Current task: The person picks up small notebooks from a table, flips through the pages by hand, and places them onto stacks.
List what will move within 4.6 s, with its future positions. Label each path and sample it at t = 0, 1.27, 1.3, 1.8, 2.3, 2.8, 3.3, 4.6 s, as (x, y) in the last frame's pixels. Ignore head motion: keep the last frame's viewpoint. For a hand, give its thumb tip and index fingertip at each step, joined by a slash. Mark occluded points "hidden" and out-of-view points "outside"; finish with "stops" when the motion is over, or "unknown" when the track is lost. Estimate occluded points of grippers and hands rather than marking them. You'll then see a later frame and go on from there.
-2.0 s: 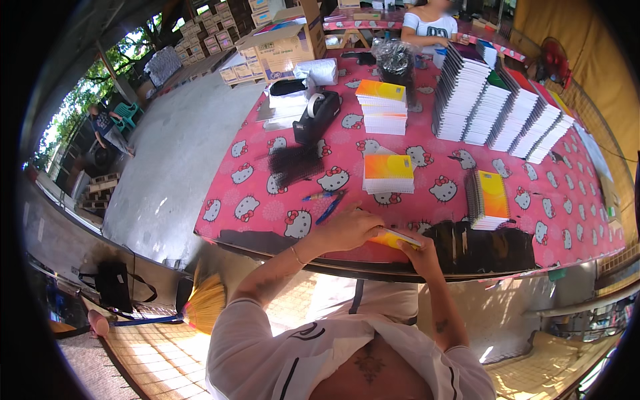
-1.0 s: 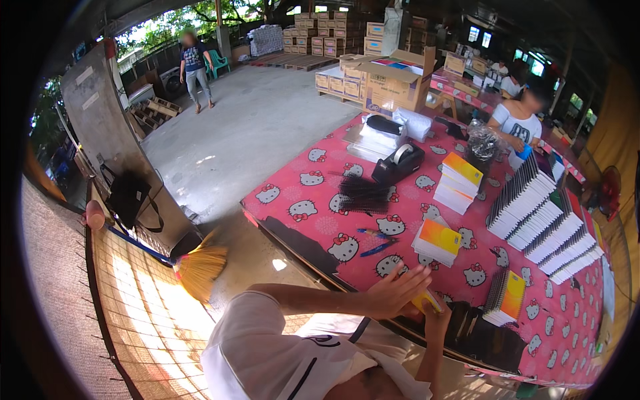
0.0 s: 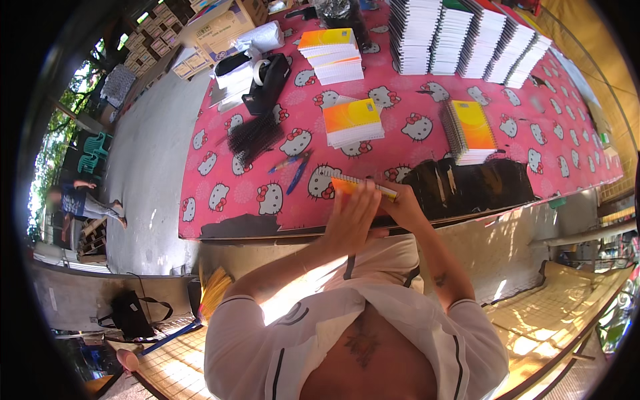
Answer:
yellow-orange small notebook: (362, 188) (358, 188) (358, 186) (371, 191) (368, 191) (452, 116) (475, 124) (472, 123)
left hand: (388, 217)/(375, 175) (386, 215)/(381, 179) (386, 220)/(380, 183) (381, 193)/(382, 185) (380, 197)/(380, 187) (431, 129)/(440, 121) (455, 140)/(466, 136) (355, 124)/(358, 112)
right hand: (376, 197)/(372, 183) (371, 198)/(371, 190) (371, 197)/(370, 190) (376, 199)/(379, 186) (389, 197)/(396, 192) (480, 152)/(486, 140) (473, 155)/(492, 132) (380, 129)/(382, 113)

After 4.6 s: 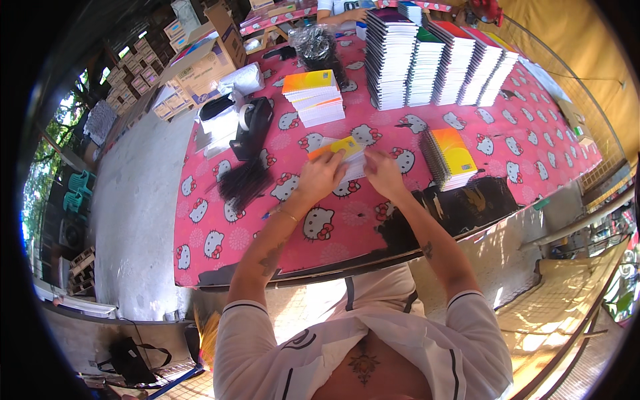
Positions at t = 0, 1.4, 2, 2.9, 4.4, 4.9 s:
yellow-orange small notebook: (336, 150) (349, 207) (361, 205) (360, 212) (364, 216) (355, 221)
left hand: (342, 164)/(343, 152) (340, 214)/(338, 194) (260, 185)/(256, 181) (325, 209)/(324, 197) (367, 241)/(353, 207) (373, 259)/(358, 226)
right hand: (366, 166)/(366, 150) (358, 210)/(361, 194) (371, 210)/(368, 203) (371, 211)/(363, 204) (368, 222)/(361, 209) (365, 226)/(360, 217)

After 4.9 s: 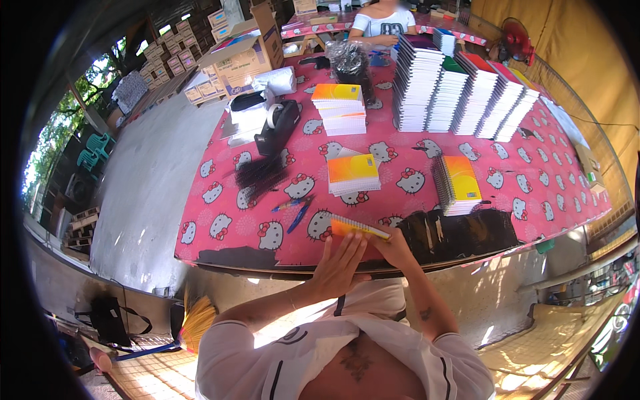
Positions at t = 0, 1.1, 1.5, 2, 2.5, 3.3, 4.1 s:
yellow-orange small notebook: (358, 230) (362, 232) (366, 238) (465, 168) (461, 177) stops
left hand: (369, 268)/(360, 234) (370, 236)/(373, 227) (365, 239)/(368, 230) (462, 159)/(470, 148) (376, 167)/(379, 158) (347, 172)/(347, 169) (345, 164)/(343, 162)
right hand: (367, 236)/(364, 227) (378, 239)/(377, 228) (375, 236)/(384, 231) (473, 179)/(479, 165) (454, 198)/(472, 179) (376, 190)/(383, 175) (375, 174)/(379, 163)

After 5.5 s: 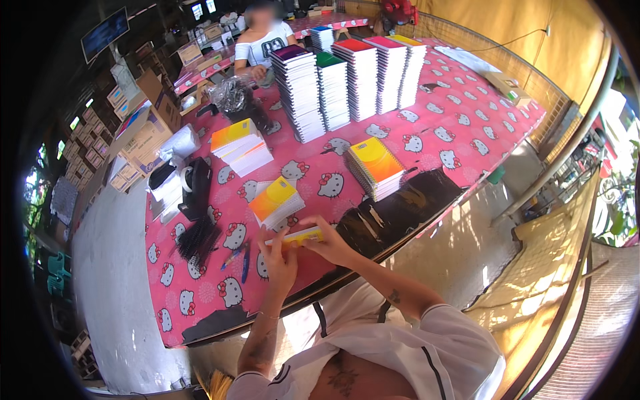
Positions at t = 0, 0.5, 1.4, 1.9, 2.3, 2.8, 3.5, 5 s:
yellow-orange small notebook: (298, 238) (302, 238) (296, 248) (302, 248) (304, 248) (301, 247) (306, 255) (304, 252)
left hand: (291, 245)/(285, 230) (217, 238)/(213, 233) (265, 252)/(262, 242) (271, 256)/(267, 249) (277, 251)/(272, 243) (298, 254)/(273, 230) (290, 251)/(285, 245) (288, 248)/(278, 232)
right hand: (303, 239)/(303, 221) (313, 237)/(310, 226) (308, 247)/(300, 239) (316, 246)/(309, 239) (318, 247)/(309, 240) (313, 246)/(308, 237) (319, 251)/(312, 241) (311, 252)/(304, 239)

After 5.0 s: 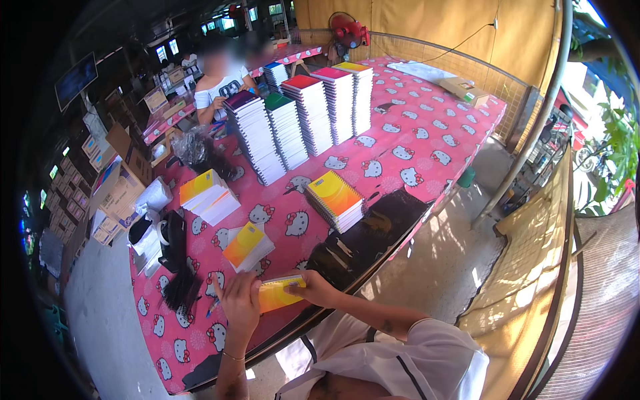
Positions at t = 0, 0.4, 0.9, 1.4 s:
left hand: (262, 291)/(251, 277) (286, 304)/(256, 283) (284, 302)/(257, 281) (299, 311)/(273, 289)

